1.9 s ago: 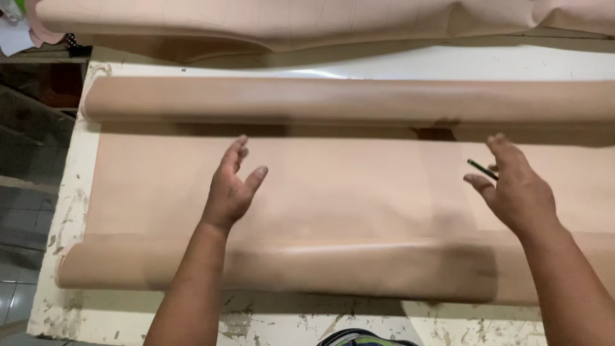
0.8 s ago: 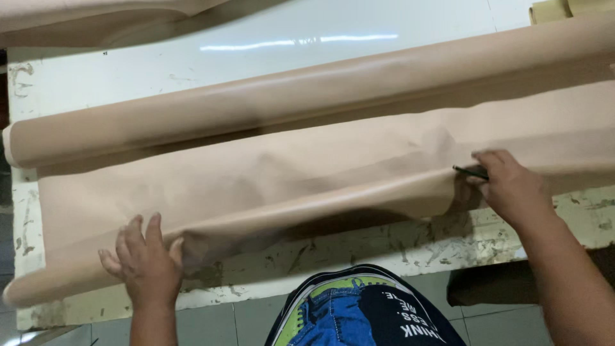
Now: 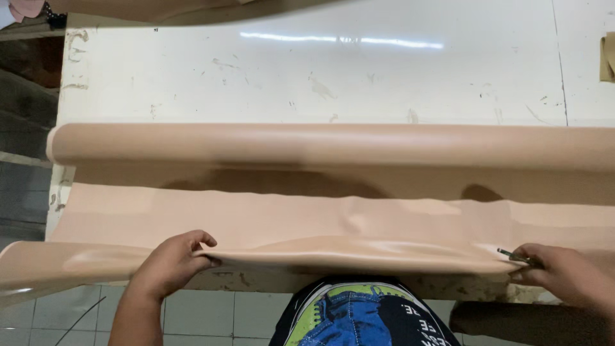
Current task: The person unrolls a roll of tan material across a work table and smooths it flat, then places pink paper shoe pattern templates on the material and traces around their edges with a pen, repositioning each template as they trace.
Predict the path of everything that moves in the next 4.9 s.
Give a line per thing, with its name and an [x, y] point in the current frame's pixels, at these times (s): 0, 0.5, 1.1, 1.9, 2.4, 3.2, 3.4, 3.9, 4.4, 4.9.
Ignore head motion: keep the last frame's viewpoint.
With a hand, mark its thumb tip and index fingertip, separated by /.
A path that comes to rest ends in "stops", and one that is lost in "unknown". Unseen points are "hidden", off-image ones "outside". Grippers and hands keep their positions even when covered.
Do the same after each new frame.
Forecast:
tan leather-like material roll: [341, 207] [344, 173] [354, 138] [345, 110] [339, 206] [338, 173] [336, 177] [343, 200] [347, 153] [341, 130]
dark green pencil: [521, 259] [502, 153] [502, 247] [491, 184] [521, 265] [503, 238] [510, 243] [485, 197] [480, 183] [490, 198]
left hand: [216, 263]/[212, 246] [237, 166]/[202, 127] [201, 250]/[210, 233] [216, 187]/[223, 156] [206, 257]/[204, 245] [219, 275]/[214, 216] [191, 254]/[208, 228] [226, 211]/[214, 191] [243, 206]/[237, 184] [208, 218]/[205, 186]
right hand: [512, 278]/[514, 268] [475, 164]/[501, 118] [513, 250]/[504, 241] [497, 192]/[492, 157] [508, 284]/[514, 264] [502, 261]/[503, 203] [518, 249]/[512, 240] [480, 217]/[483, 194] [461, 205]/[468, 175] [492, 216]/[498, 184]

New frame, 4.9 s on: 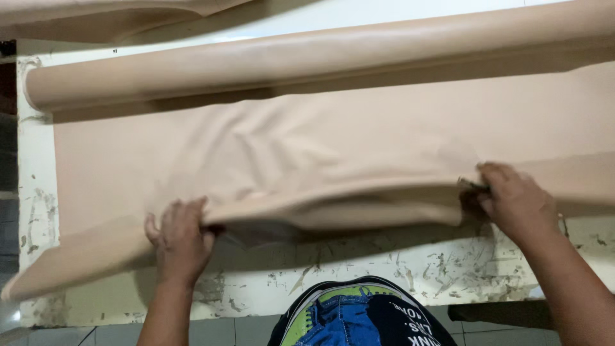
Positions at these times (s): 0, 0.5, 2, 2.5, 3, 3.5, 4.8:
tan leather-like material roll: [332, 135] [335, 129] [327, 172] [329, 174] [329, 204] [328, 208] [327, 240]
dark green pencil: [478, 186] [473, 184] [483, 196] [460, 218] [469, 260] [424, 157] [512, 249]
left hand: [211, 232]/[204, 201] [211, 225]/[224, 204] [219, 248]/[209, 206] [237, 248]/[239, 239] [235, 293]/[234, 264] [203, 170]/[212, 168] outside/[26, 313]
right hand: [481, 203]/[484, 173] [477, 192]/[471, 185] [486, 212]/[487, 184] [459, 235]/[461, 210] [454, 281]/[450, 250] [421, 165]/[419, 144] [494, 248]/[508, 248]

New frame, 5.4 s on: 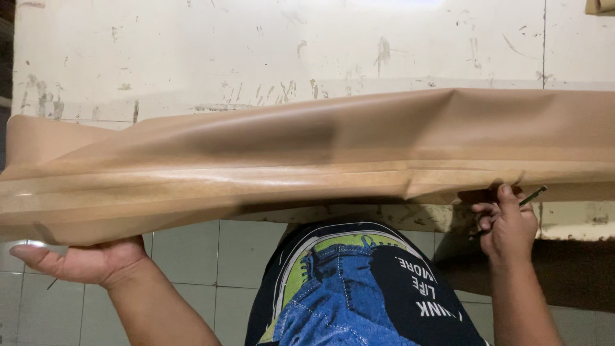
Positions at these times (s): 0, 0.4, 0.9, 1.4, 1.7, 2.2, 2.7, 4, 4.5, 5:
tan leather-like material roll: [322, 159] [324, 160] [324, 159] [322, 165] [322, 164] [320, 164] [319, 164] [319, 141] [320, 140] [309, 146]
dark green pencil: [514, 207] [518, 204] [520, 184] [514, 201] [514, 197] [513, 197] [513, 197] [476, 176] [495, 160] [498, 106]
left hand: [22, 250]/[31, 191] [40, 236]/[46, 193] [127, 202]/[128, 190] [142, 210]/[145, 203] [153, 205]/[154, 201] [159, 204]/[161, 204] [156, 203]/[159, 203] [216, 216]/[194, 182] [176, 199]/[188, 187] [99, 111]/[89, 115]
right hand: [507, 186]/[506, 189] [511, 178]/[504, 183] [496, 165]/[498, 172] [488, 184]/[491, 196] [486, 181]/[490, 193] [485, 181]/[491, 192] [485, 181]/[490, 192] [458, 201]/[471, 162] [486, 180]/[488, 169] [464, 123]/[493, 73]

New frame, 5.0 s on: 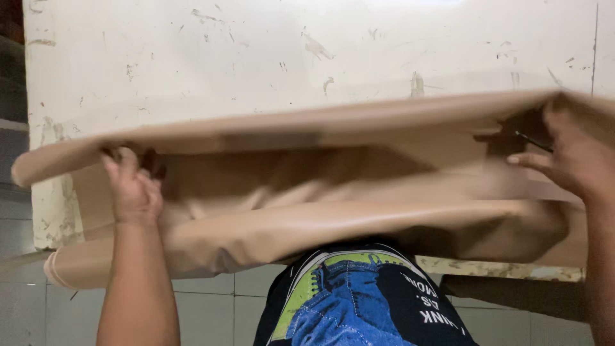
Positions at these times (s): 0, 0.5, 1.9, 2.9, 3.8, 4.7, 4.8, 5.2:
tan leather-like material roll: [336, 183] [351, 129] [339, 182] [346, 128] [354, 143] [358, 139] [357, 148] [355, 120]
dark green pencil: [540, 146] [472, 242] [524, 224] [468, 249] [508, 178] [601, 254] [601, 252] [602, 242]
left hand: [122, 146]/[111, 144] [246, 274]/[243, 215] [162, 241]/[159, 223] [240, 283]/[232, 221] [211, 196]/[194, 165] [104, 211]/[105, 214] [83, 224]/[73, 233] [107, 212]/[99, 211]
right hand: [500, 161]/[536, 109] [470, 261]/[463, 201] [515, 241]/[510, 230] [459, 275]/[467, 208] [503, 197]/[511, 178] outside outside outside

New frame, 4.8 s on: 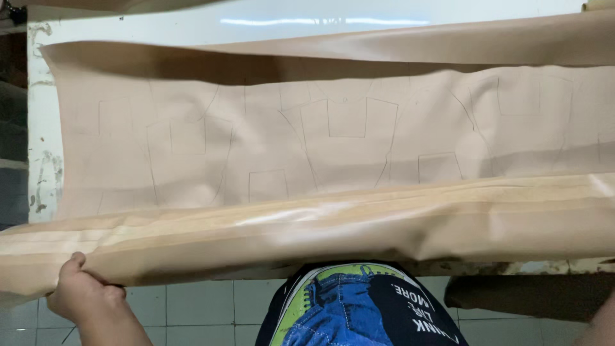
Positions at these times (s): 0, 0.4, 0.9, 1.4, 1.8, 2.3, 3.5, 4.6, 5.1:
tan leather-like material roll: [341, 163] [337, 138] [336, 139] [342, 170] [343, 170] [337, 166] [306, 174] [304, 231] [295, 134]
dark green pencil: [588, 247] [587, 237] [560, 213] [576, 243] [565, 238] [579, 233] hidden hidden hidden
left hand: [82, 256]/[71, 267] [104, 243]/[97, 243] [153, 216]/[152, 222] [138, 254]/[132, 269] [142, 248]/[132, 261] [148, 242]/[136, 258] [154, 247]/[137, 261] outside outside
right hand: [610, 195]/[601, 202] [609, 177]/[600, 187] [577, 174]/[575, 181] [549, 217]/[562, 227] [544, 214]/[548, 224] [552, 210]/[562, 218] unknown

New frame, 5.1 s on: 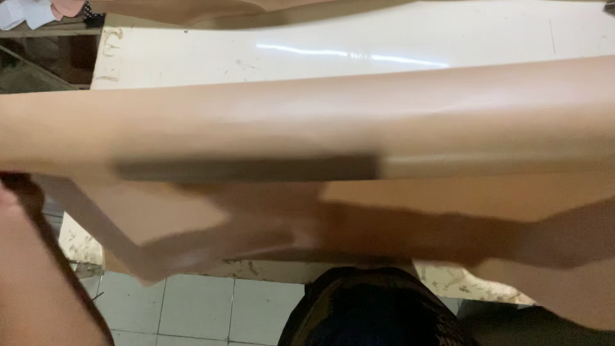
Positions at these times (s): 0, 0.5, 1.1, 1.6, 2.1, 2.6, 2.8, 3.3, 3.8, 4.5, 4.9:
tan leather-like material roll: [327, 159] [344, 163] [352, 154] [355, 143] [380, 143] [386, 132] [372, 128] [308, 108] [308, 108] [308, 108] hidden
dark green pencil: hidden hidden [532, 171] [446, 101] [566, 235] [562, 229] [514, 194] [274, 215] [127, 297] outside outside
left hand: [2, 116]/[7, 108] [176, 109]/[163, 107] [280, 192]/[267, 169] [296, 177]/[279, 153] [292, 172]/[277, 148] [298, 209]/[276, 186] [296, 207]/[273, 184] [235, 262]/[229, 249] [115, 309]/[127, 295] outside outside

